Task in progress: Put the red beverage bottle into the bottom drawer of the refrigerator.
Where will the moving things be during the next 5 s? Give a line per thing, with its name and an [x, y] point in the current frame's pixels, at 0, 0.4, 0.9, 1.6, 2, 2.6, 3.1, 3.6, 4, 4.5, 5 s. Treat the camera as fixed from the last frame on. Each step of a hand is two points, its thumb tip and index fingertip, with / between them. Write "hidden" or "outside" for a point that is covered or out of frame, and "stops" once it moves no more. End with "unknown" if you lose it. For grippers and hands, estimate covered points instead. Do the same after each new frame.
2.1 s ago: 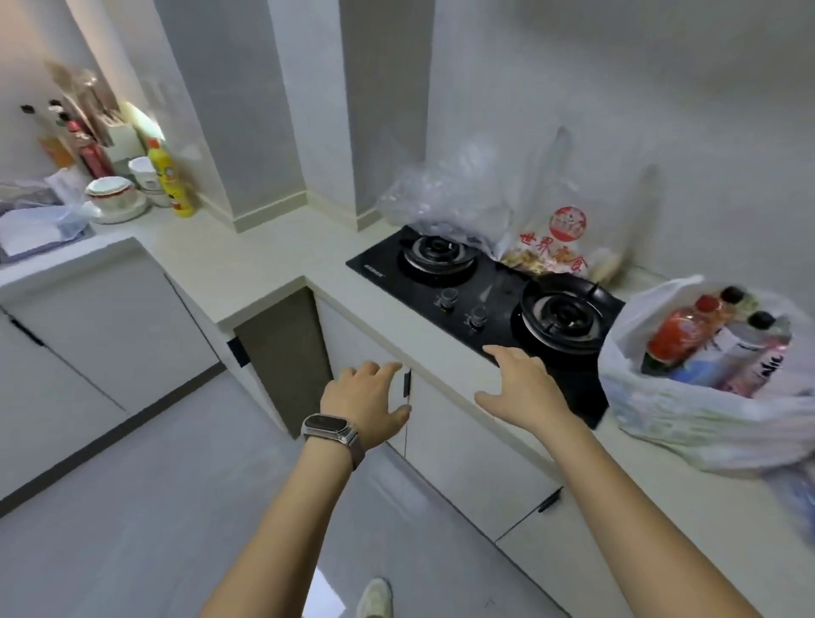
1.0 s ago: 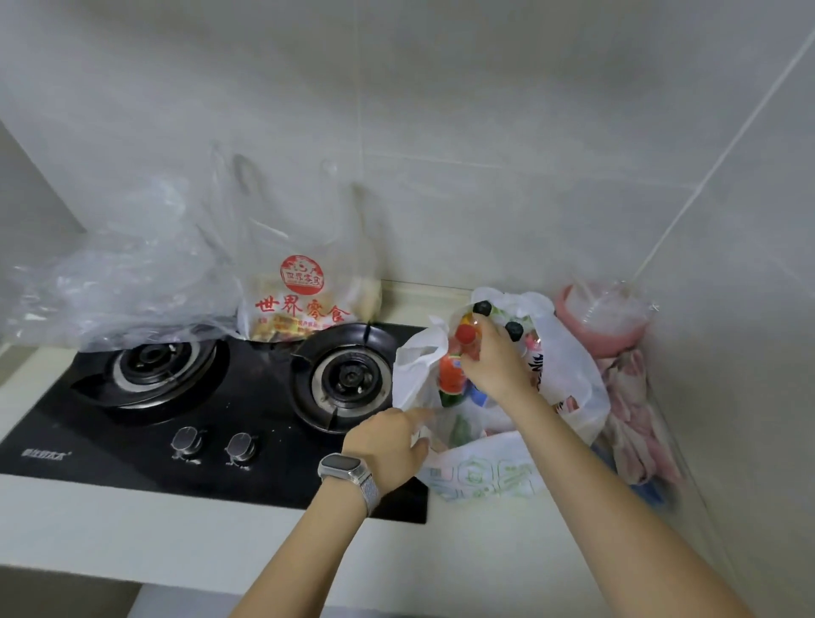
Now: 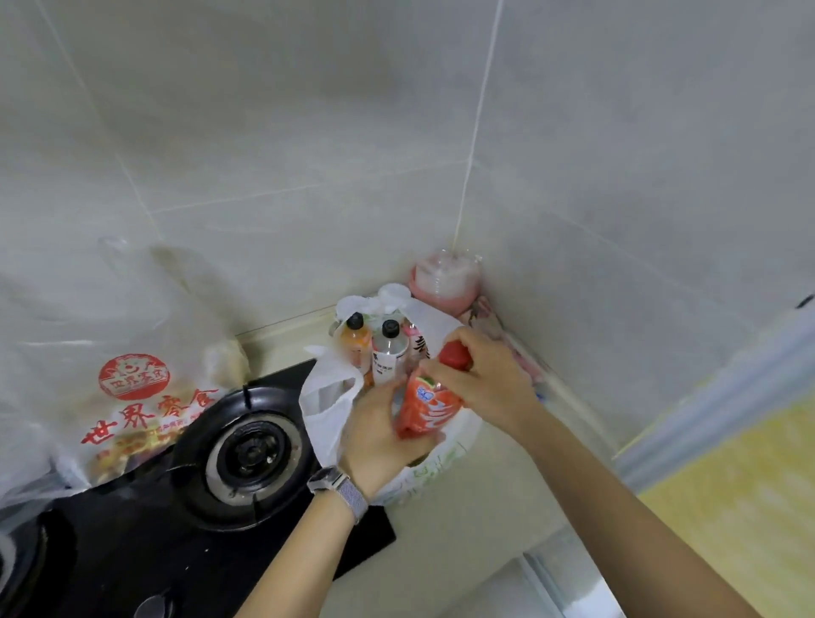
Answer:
red beverage bottle: [429, 398] [627, 508] outside hidden hidden hidden hidden hidden hidden hidden hidden
left hand: [445, 437]/[428, 383] [595, 548]/[595, 479] outside unknown
right hand: [421, 363]/[445, 359] [667, 494]/[707, 518] outside unknown

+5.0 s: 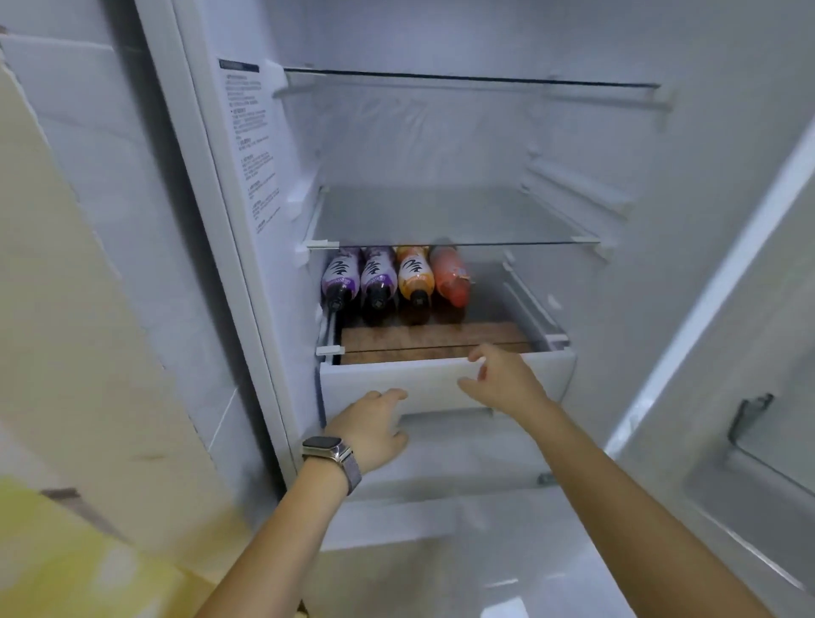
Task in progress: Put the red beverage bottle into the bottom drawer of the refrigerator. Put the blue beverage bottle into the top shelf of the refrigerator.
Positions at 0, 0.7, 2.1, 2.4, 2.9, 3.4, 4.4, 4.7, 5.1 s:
left hand: [408, 427]/[408, 384] outside unknown
right hand: [459, 379]/[471, 358] outside unknown

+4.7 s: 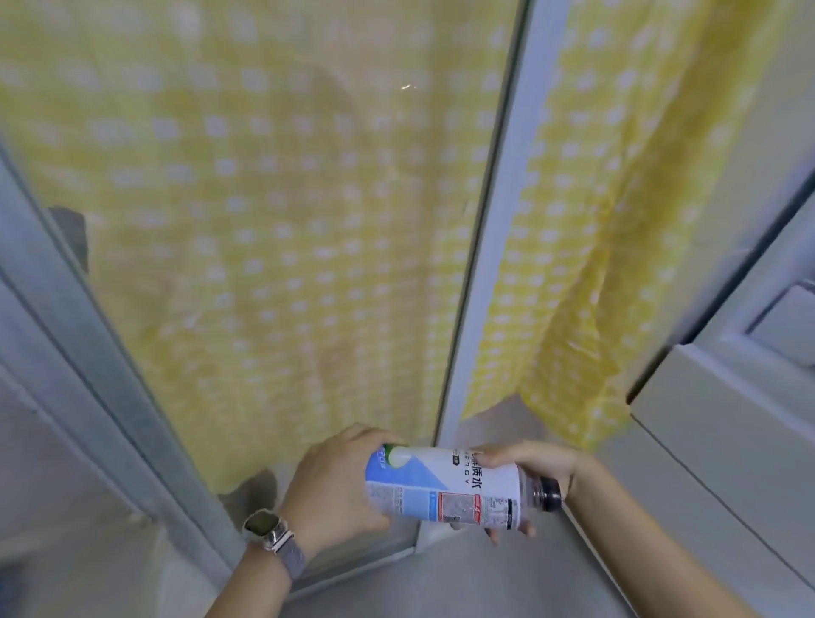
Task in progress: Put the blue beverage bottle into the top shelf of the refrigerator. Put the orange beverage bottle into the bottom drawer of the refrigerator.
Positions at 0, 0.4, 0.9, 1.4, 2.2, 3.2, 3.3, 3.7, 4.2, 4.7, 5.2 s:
blue and white beverage bottle: [452, 487] [581, 418] [725, 395] outside outside outside outside stops
left hand: [394, 513]/[408, 440] [532, 396]/[517, 352] [667, 377]/[671, 384] [777, 369]/[774, 364] outside outside outside outside outside outside outside
right hand: [468, 465]/[436, 484] [619, 424]/[566, 424] [738, 383]/[710, 395] outside outside outside outside outside outside outside outside

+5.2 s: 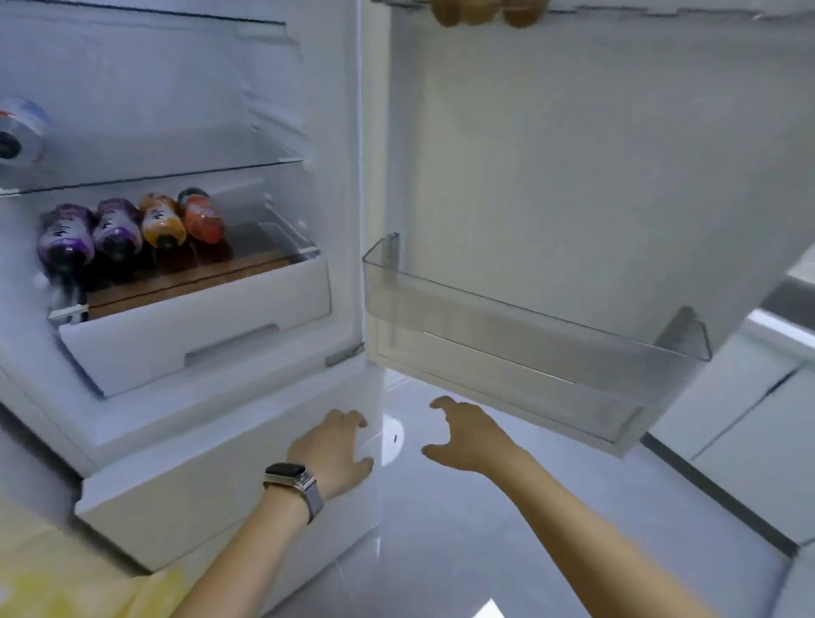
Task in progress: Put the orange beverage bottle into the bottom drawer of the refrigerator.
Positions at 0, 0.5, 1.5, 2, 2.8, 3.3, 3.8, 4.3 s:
left hand: [373, 452]/[366, 416] [728, 561]/[730, 490] unknown
right hand: [422, 448]/[431, 400] outside unknown

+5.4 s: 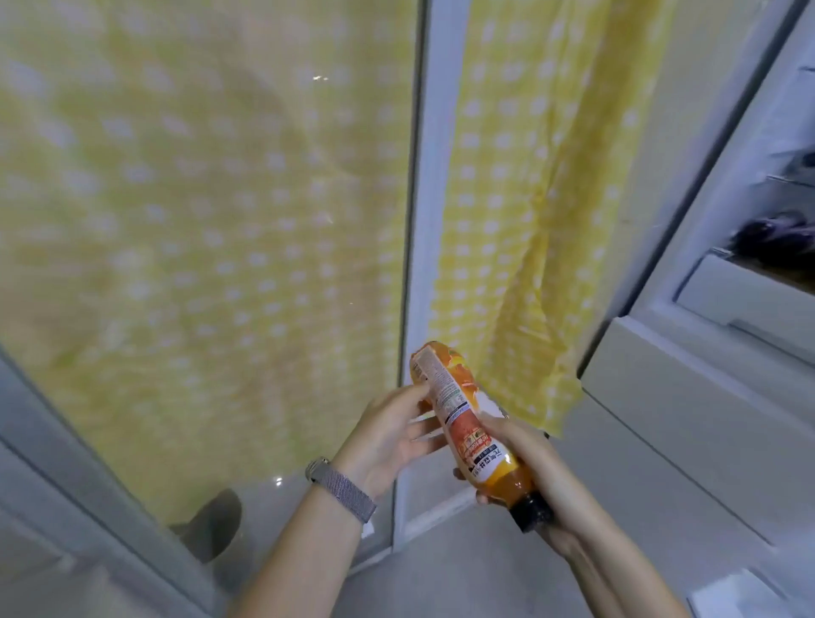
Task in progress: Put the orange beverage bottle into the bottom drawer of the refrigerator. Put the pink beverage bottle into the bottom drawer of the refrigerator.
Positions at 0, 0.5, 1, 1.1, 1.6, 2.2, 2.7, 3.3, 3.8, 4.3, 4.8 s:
orange beverage bottle: [472, 431] [625, 358] [754, 278] [788, 266] outside outside stops
left hand: [435, 387]/[444, 394] [566, 330]/[568, 319] [659, 304]/[671, 299] [682, 303]/[691, 300] [741, 280]/[749, 275] [779, 259]/[792, 252] [792, 262]/[806, 252] [786, 257]/[794, 244] [794, 262]/[808, 250] [799, 336]/outside outside
right hand: [474, 423]/[459, 421] [621, 342]/[616, 350] [742, 272]/[760, 276] [768, 262]/[801, 260] outside outside outside outside outside outside outside

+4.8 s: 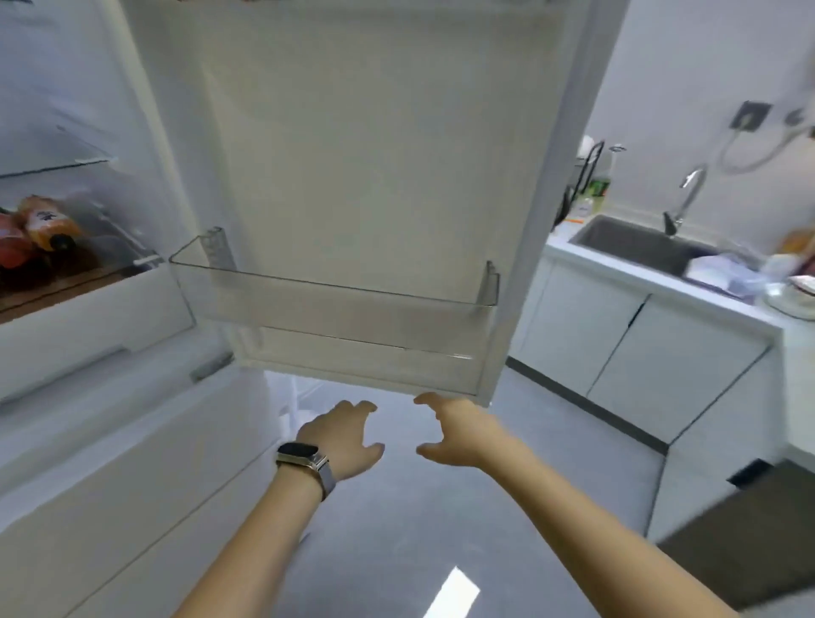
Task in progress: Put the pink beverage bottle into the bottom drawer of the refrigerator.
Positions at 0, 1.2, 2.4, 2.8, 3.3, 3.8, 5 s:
left hand: [387, 437]/[378, 397] outside unknown
right hand: [415, 445]/[417, 396] outside unknown

